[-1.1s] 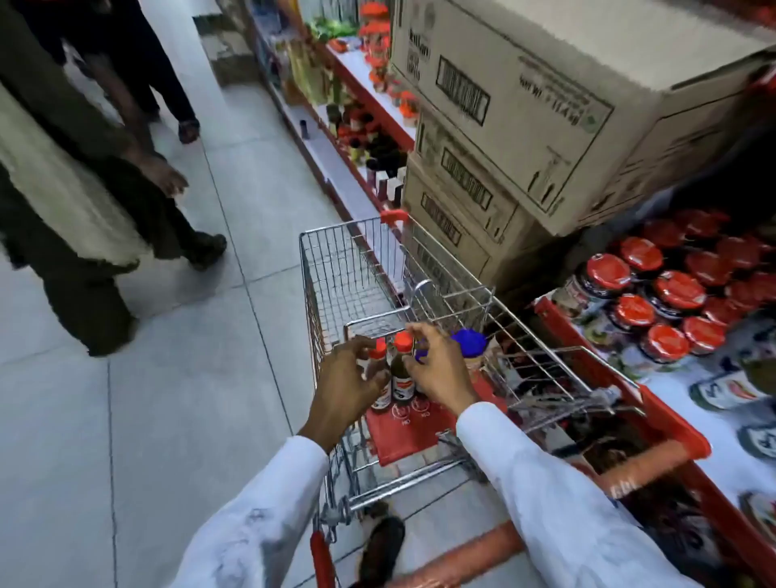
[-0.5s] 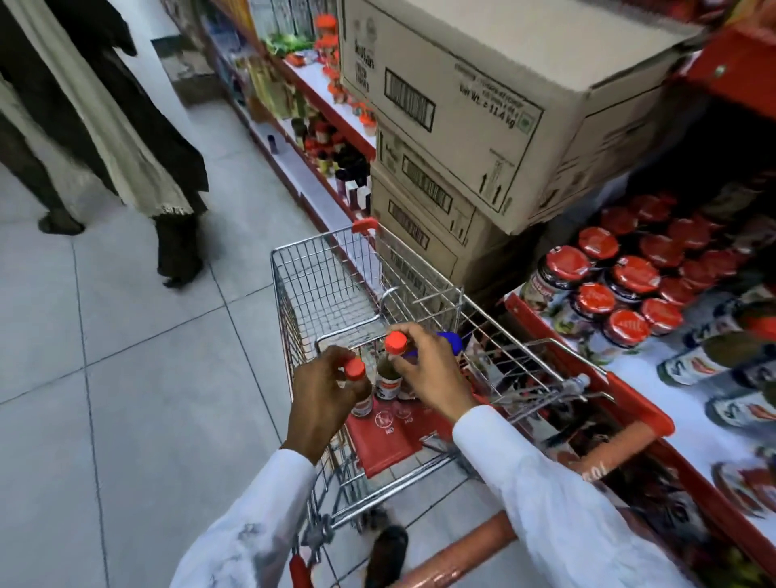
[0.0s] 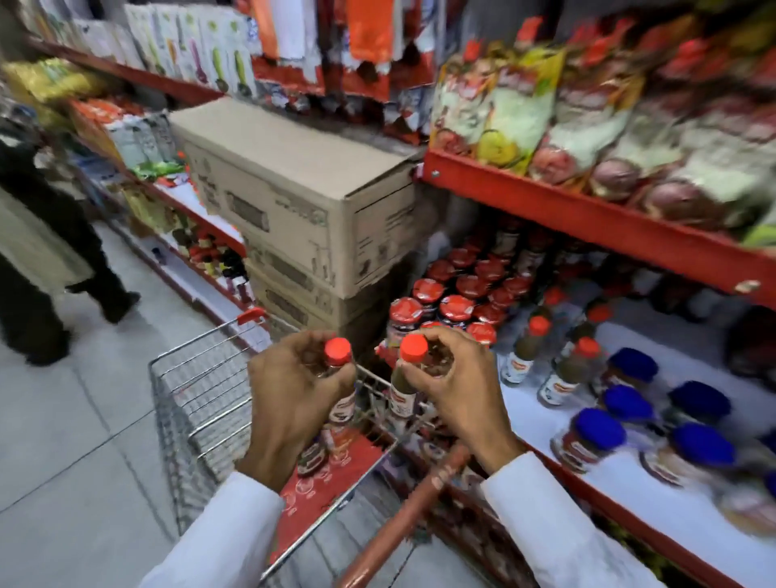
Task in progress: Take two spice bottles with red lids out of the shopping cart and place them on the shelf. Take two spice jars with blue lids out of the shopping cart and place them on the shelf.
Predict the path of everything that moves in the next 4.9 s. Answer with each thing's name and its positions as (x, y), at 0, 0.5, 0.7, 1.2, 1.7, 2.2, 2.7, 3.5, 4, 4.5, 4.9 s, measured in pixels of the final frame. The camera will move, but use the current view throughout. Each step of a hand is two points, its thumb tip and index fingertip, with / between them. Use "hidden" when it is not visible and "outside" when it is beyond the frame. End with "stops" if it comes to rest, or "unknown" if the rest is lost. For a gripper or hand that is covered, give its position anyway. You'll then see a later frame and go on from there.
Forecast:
small spice bottle with red lid: (341, 382) (509, 358) (513, 368) (511, 375) stops
small spice bottle with red lid: (406, 376) (561, 384) (561, 392) stops
dark spice jar with blue lid: (310, 456) (310, 456) (310, 456) (310, 456) (310, 456) (310, 456) (308, 444) (473, 409) (692, 492) (695, 502) (697, 503)
tan spice jar with blue lid: (341, 439) (341, 439) (341, 439) (341, 439) (341, 439) (341, 439) (337, 423) (576, 429) outside outside outside
left hand: (349, 374)/(342, 341) (538, 341)/(520, 327) (544, 353)/(528, 338) (547, 360)/(523, 346) (390, 385)/(378, 370) (312, 445)/(284, 441) (318, 447)/(295, 440) (500, 446)/(480, 394) (705, 516)/(697, 471) (714, 532)/(707, 485) (653, 457)/(660, 431)
right hand: (401, 366)/(408, 338) (568, 367)/(579, 354) (569, 377)/(577, 363) (561, 382)/(573, 367) (468, 399)/(466, 363) (336, 431)/(338, 401) (327, 438)/(334, 404) (567, 446)/(591, 406) outside outside (738, 492)/(764, 457)

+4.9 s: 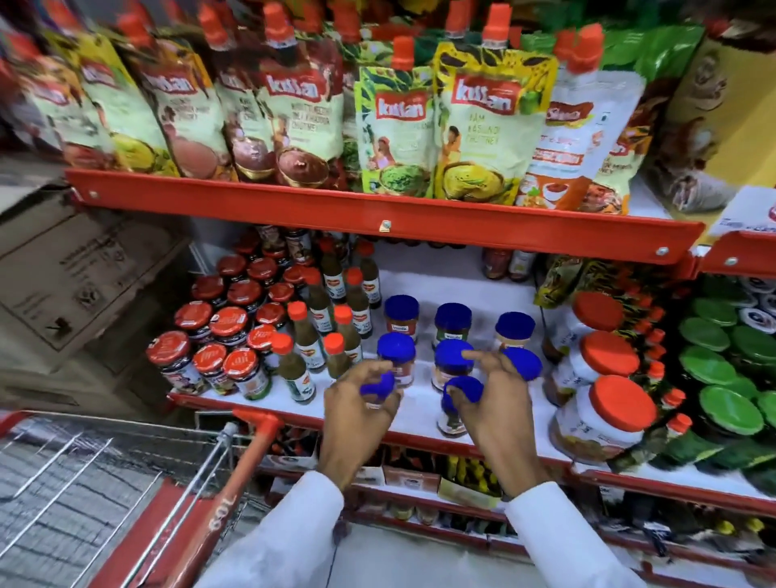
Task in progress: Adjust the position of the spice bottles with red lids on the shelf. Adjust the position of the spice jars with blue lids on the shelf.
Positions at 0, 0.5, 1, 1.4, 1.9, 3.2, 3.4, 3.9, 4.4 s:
small spice bottle with red lid: (338, 360) (338, 360) (337, 370) (335, 374) stops
tan spice jar with blue lid: (501, 408) (495, 408) (495, 408) (495, 408) (495, 408) hidden hidden (511, 408) (527, 415)
left hand: (395, 393)/(393, 368) (289, 368)/(265, 355) (297, 358)/(287, 349) (294, 361)/(291, 346) (294, 366)/(290, 347) (435, 420)/(447, 388) (434, 420)/(447, 385) (489, 415)/(502, 388) (520, 417)/(517, 384)
right hand: (456, 390)/(466, 353) (320, 364)/(338, 340) (322, 362)/(329, 347) (320, 368)/(324, 348) (324, 369)/(325, 343) (475, 415)/(464, 383) (476, 414)/(467, 379) (509, 420)/(511, 384) (537, 426)/(524, 385)

